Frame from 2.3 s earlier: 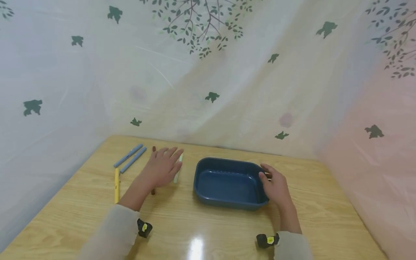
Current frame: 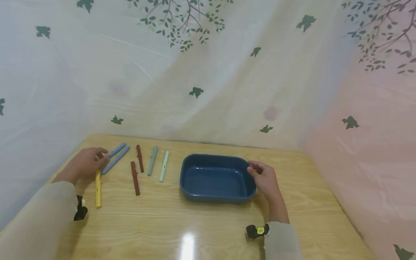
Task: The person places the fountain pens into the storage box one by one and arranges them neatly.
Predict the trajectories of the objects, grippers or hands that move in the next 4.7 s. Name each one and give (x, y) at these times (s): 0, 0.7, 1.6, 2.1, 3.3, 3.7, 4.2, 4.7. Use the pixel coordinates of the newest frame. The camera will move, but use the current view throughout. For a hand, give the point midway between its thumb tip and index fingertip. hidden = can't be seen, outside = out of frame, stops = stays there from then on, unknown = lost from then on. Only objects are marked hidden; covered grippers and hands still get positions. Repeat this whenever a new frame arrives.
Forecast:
blue fountain pen: (112, 153) (114, 153) (111, 148) (113, 145) (113, 143) (120, 142) (132, 141) (143, 145)
left hand: (109, 156) (112, 156) (107, 151) (109, 147) (108, 144) (116, 143) (131, 144) (142, 146)

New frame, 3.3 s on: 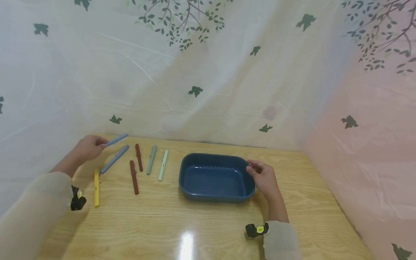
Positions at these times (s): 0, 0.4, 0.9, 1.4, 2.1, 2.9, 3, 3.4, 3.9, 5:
blue fountain pen: (112, 142) (118, 142) (131, 140) (142, 144) (159, 147) (174, 148) (177, 149) (183, 150) (188, 148) (208, 155)
left hand: (107, 144) (115, 143) (130, 143) (141, 146) (159, 147) (174, 150) (177, 151) (183, 153) (187, 150) (209, 157)

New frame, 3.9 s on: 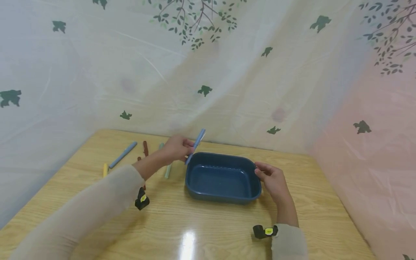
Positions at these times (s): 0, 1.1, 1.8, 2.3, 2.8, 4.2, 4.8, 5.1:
blue fountain pen: (196, 147) (216, 154) (228, 165) (235, 171) (237, 177) (241, 181) stops
left hand: (195, 149) (216, 156) (229, 168) (236, 174) (238, 181) (242, 185) (241, 181) (241, 181)

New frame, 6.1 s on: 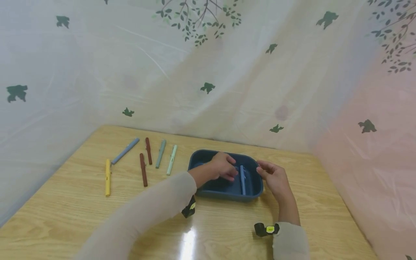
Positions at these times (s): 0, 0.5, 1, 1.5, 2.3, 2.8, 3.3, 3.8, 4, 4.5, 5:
pale mint fountain pen: (172, 160) (172, 160) (172, 160) (172, 160) (172, 160) (172, 160) (172, 160) (171, 159) (170, 156) (169, 152) (173, 150)
left hand: (237, 169) (228, 157) (214, 147) (193, 146) (175, 152) (176, 155) (176, 156) (175, 153) (173, 150) (172, 147) (174, 144)

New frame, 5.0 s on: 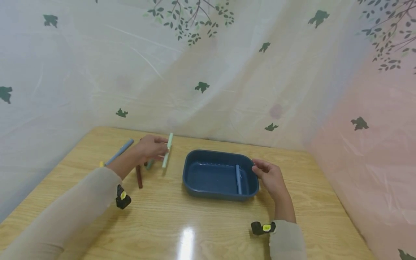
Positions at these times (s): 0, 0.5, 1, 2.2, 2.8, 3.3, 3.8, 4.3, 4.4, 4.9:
pale mint fountain pen: (168, 150) (171, 146) (179, 145) (206, 151) (216, 160) (219, 169) (225, 174) (229, 177) stops
left hand: (169, 145) (173, 139) (181, 139) (209, 146) (217, 155) (221, 164) (226, 170) (229, 175) (230, 176) (232, 177)

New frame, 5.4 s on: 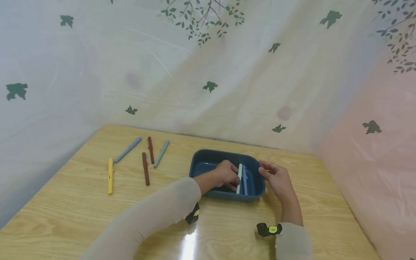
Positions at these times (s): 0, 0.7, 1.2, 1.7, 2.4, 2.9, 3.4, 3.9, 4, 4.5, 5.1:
left hand: (240, 179) (240, 178) (239, 177) (237, 172) (229, 158) (217, 149) (204, 143) (186, 138) (182, 138) (168, 142) (170, 147)

